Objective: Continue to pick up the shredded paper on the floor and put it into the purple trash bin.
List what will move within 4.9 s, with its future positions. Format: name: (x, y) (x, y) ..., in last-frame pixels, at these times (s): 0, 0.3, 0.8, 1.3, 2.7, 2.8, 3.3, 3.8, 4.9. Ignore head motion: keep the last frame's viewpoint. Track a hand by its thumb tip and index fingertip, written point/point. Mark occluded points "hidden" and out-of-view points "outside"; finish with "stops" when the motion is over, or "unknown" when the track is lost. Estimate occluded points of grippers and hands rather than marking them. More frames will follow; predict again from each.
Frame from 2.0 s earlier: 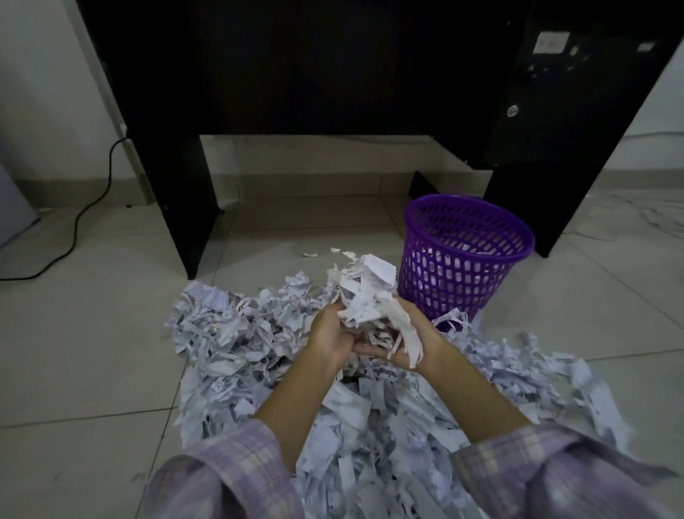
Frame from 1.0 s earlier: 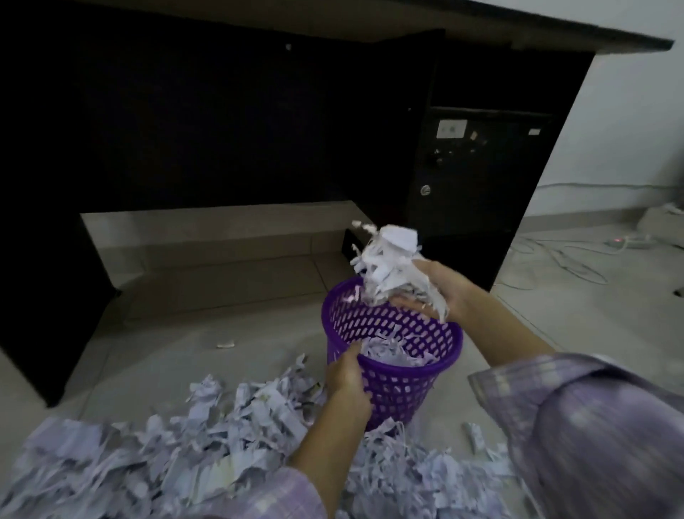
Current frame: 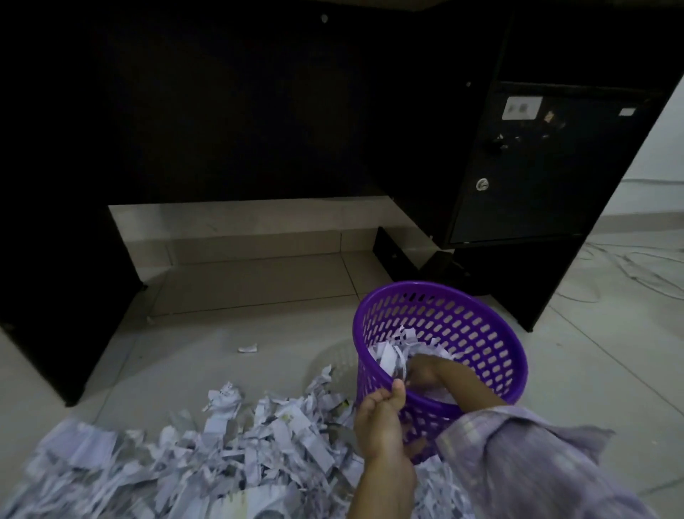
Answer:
left hand: (404, 379)/(405, 392) (404, 379)/(404, 392) (405, 377)/(406, 390) (402, 379)/(400, 391) outside outside outside outside outside
right hand: (408, 389)/(409, 384) (428, 353)/(415, 357) (384, 370)/(383, 365) (399, 387)/(396, 376) outside outside outside outside outside

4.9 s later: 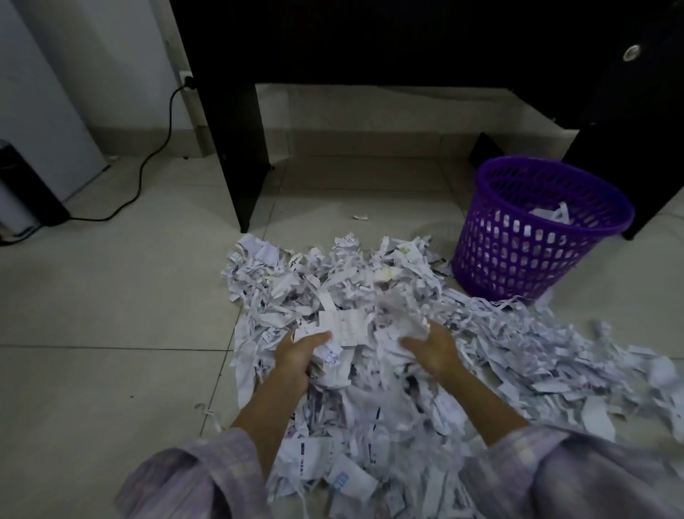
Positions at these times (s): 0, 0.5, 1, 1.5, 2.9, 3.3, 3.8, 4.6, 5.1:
bunch of shredded white paper: (358, 337) (375, 327) (376, 336) (382, 324) (385, 306) (410, 295) (514, 223) (575, 203) (557, 188)
left hand: (333, 334)/(315, 331) (356, 300)/(345, 316) (400, 298)/(380, 316) (367, 310)/(346, 318) (378, 276)/(365, 292) (406, 266)/(397, 297) unknown
right hand: (401, 338)/(411, 325) (389, 312)/(410, 311) (374, 335)/(370, 303) (403, 285)/(403, 291) (395, 279)/(381, 281) (403, 290)/(399, 284) (537, 217)/(515, 215) (600, 188)/(578, 184) unknown

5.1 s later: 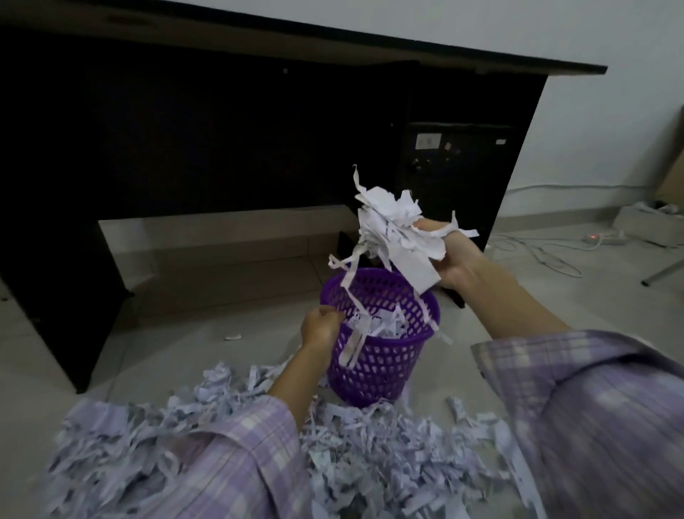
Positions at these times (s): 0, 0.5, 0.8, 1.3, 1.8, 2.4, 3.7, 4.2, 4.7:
bunch of shredded white paper: (371, 313) (371, 293) (370, 316) (356, 317) (362, 328) hidden hidden hidden hidden
left hand: (342, 311)/(341, 311) (340, 313)/(324, 301) (346, 316)/(322, 297) (341, 320)/(326, 297) (341, 325)/(322, 302) (343, 322)/(325, 301) (346, 319)/(329, 309) (345, 316)/(333, 307) (318, 334)/(316, 333)

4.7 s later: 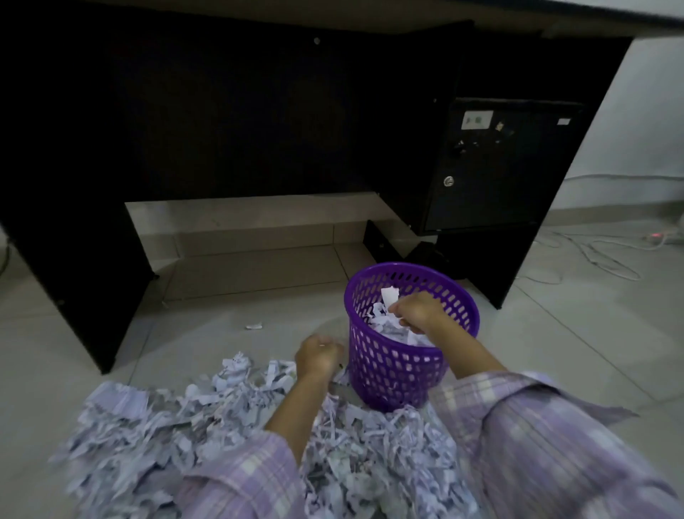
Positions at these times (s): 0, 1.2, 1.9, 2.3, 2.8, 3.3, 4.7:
bunch of shredded white paper: hidden outside outside outside outside outside (273, 506)
left hand: (340, 346)/(338, 344) outside outside/(259, 494) (258, 518)/(254, 503) (268, 506)/(260, 513) (265, 504)/(291, 493) outside/(234, 489)
right hand: (390, 309)/(395, 317) outside outside outside/(302, 454) outside/(263, 497) outside/(262, 518) (273, 513)/(265, 516)

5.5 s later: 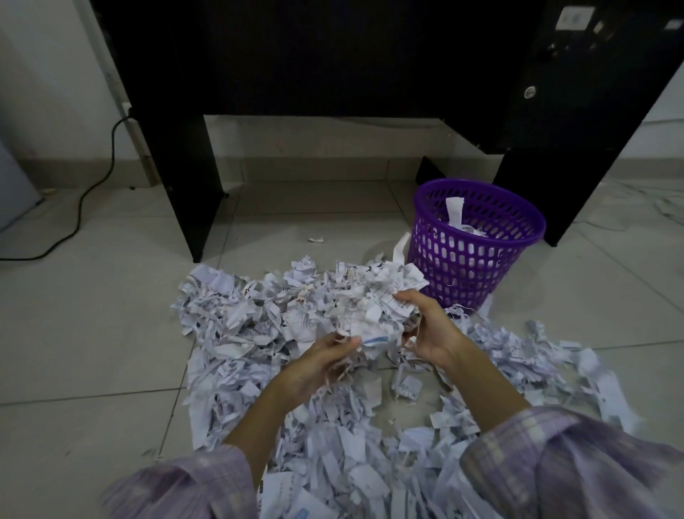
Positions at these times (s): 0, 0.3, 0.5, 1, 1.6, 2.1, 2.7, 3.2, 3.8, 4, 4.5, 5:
bunch of shredded white paper: (376, 310) (383, 295) (376, 299) (367, 320) (372, 317) (385, 286) (472, 159) (492, 130) (492, 141) (479, 140) (485, 129) (486, 128)
left hand: (364, 344)/(359, 348) (362, 361)/(364, 371) (340, 341)/(349, 343) (343, 299)/(362, 308) (353, 300)/(362, 314) (371, 332)/(358, 324) (384, 227)/(392, 216) (467, 227)/(465, 221) (412, 298)/(386, 277) (432, 253)/(395, 213) (421, 281)/(417, 288) (391, 269)/(380, 253)
right hand: (388, 300)/(388, 304) (395, 284)/(388, 289) (390, 291)/(385, 296) (367, 315)/(364, 319) (375, 316)/(370, 317) (407, 278)/(407, 279) (491, 153)/(493, 158) (516, 122)/(511, 137) (520, 124)/(498, 147) (507, 125)/(487, 149) (526, 107)/(488, 138) (518, 113)/(496, 134)

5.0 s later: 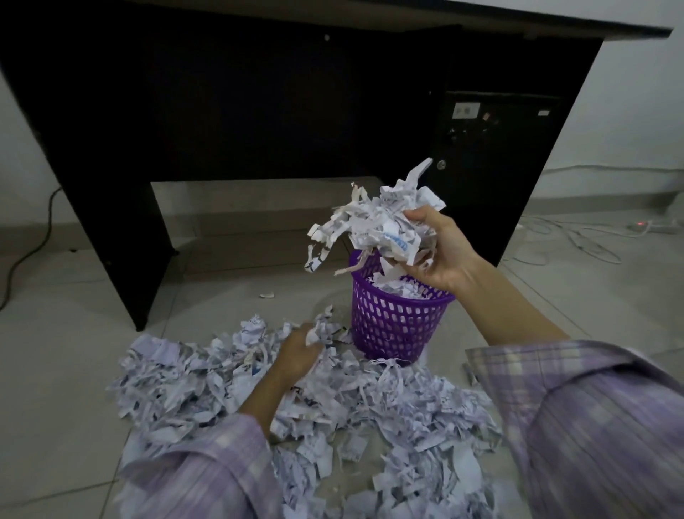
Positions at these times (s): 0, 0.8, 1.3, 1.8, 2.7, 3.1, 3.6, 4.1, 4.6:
bunch of shredded white paper: (383, 225) (393, 254) (402, 264) (396, 283) (396, 290) (397, 292) hidden hidden hidden
left hand: (324, 338)/(315, 320) (366, 269)/(365, 256) (372, 255)/(372, 251) (385, 290)/(384, 283) (386, 289)/(382, 287) (385, 288)/(382, 286) (384, 281)/(384, 279) (346, 293)/(346, 293) (277, 417)/(276, 400)
right hand: (403, 217)/(394, 227) (403, 243)/(402, 249) (393, 252)/(413, 260) (392, 290)/(428, 271) (395, 305)/(393, 304) (397, 306)/(391, 295) (398, 291)/(395, 287) (397, 287)/(386, 291) (322, 415)/(318, 404)

